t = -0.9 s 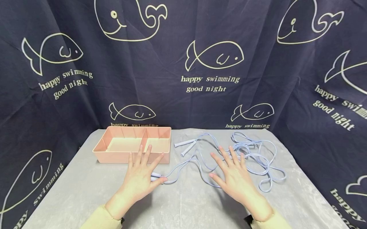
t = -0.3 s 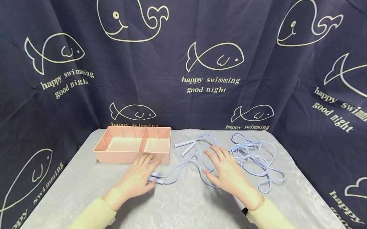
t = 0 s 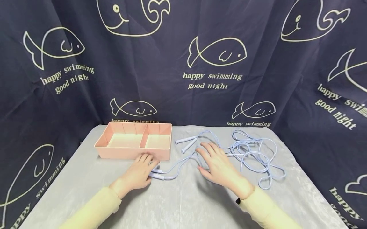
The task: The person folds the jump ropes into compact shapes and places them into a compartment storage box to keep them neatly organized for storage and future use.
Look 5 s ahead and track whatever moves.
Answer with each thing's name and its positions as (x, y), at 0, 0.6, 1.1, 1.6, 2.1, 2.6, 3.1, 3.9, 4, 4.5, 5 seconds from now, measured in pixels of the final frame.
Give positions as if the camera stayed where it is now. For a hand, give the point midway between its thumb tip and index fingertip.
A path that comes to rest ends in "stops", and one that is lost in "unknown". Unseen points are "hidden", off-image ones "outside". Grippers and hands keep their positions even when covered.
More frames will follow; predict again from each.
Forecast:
light blue jump rope: (189, 159) (181, 162) (183, 164) (186, 159) (187, 160) (186, 160) (188, 155) (187, 150) (187, 150) (189, 152) (189, 146)
left hand: (157, 170) (157, 172) (168, 156) (181, 151) (183, 152) (181, 151) (175, 144) (168, 136) (167, 137) (173, 142) (179, 140)
right hand: (201, 159) (194, 159) (192, 160) (191, 159) (193, 160) (194, 160) (194, 160) (215, 159) (218, 158) (218, 143) (209, 139)

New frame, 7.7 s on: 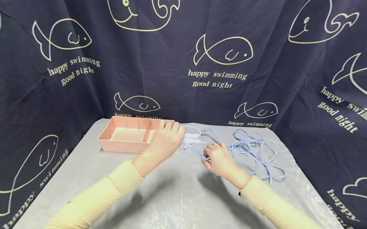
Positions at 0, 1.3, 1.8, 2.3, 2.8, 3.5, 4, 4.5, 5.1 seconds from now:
light blue jump rope: (192, 139) (201, 167) (192, 140) (189, 133) (185, 120) (197, 141) (201, 170) (198, 181) (192, 156)
left hand: (181, 130) (196, 161) (182, 138) (178, 128) (174, 119) (190, 138) (195, 161) (194, 173) (186, 152)
right hand: (208, 158) (218, 109) (222, 112) (208, 133) (200, 150) (199, 144) (203, 128) (214, 112) (220, 109)

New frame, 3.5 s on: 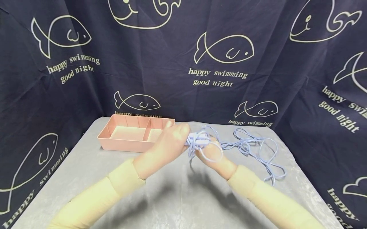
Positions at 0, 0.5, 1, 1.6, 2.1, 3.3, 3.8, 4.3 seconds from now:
light blue jump rope: (198, 141) (201, 169) (199, 180) (192, 155) (189, 134) (194, 127) (204, 163) (201, 174)
left hand: (191, 137) (195, 161) (195, 173) (186, 151) (178, 130) (185, 128) (198, 157) (196, 163)
right hand: (199, 144) (203, 127) (215, 110) (221, 108) (208, 130) (201, 145) (202, 131) (206, 120)

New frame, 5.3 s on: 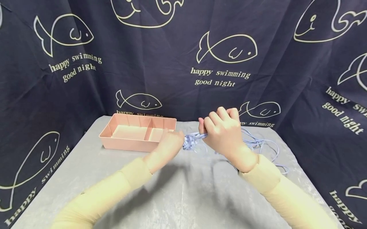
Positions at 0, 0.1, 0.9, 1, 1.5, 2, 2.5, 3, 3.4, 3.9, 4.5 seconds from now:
light blue jump rope: (190, 141) (189, 138) (184, 126) (185, 125) (192, 127) (201, 141) (204, 157) (206, 173) (197, 158) (197, 152) (186, 131)
left hand: (182, 138) (179, 134) (177, 119) (177, 118) (184, 119) (194, 134) (200, 148) (204, 159) (193, 150) (192, 142) (178, 125)
right hand: (212, 123) (212, 126) (202, 155) (201, 158) (200, 162) (205, 139) (207, 117) (215, 103) (225, 98) (223, 102) (222, 117)

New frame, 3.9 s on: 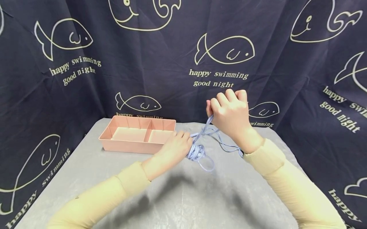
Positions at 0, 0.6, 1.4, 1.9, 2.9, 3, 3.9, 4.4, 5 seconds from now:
light blue jump rope: (196, 152) (185, 132) (182, 120) (184, 115) (198, 139) (201, 144) (206, 162) (201, 167) (191, 144)
left hand: (191, 143) (177, 126) (172, 114) (174, 109) (191, 132) (194, 136) (199, 152) (195, 157) (184, 138)
right hand: (220, 103) (220, 117) (211, 135) (206, 147) (208, 135) (209, 132) (210, 120) (212, 119) (212, 125)

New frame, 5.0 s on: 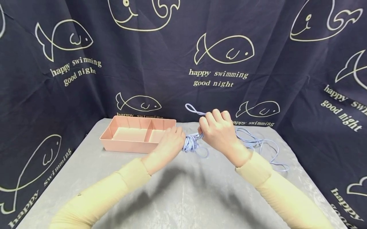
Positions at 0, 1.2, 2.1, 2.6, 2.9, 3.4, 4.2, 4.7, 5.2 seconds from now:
light blue jump rope: (191, 143) (180, 118) (204, 141) (206, 164) (203, 167) (199, 168) (187, 143) (182, 127) (178, 119)
left hand: (183, 137) (171, 114) (196, 133) (201, 153) (198, 160) (195, 157) (181, 139) (176, 129) (171, 122)
right hand: (211, 124) (200, 151) (203, 135) (204, 123) (208, 119) (211, 116) (203, 119) (197, 151) (195, 163)

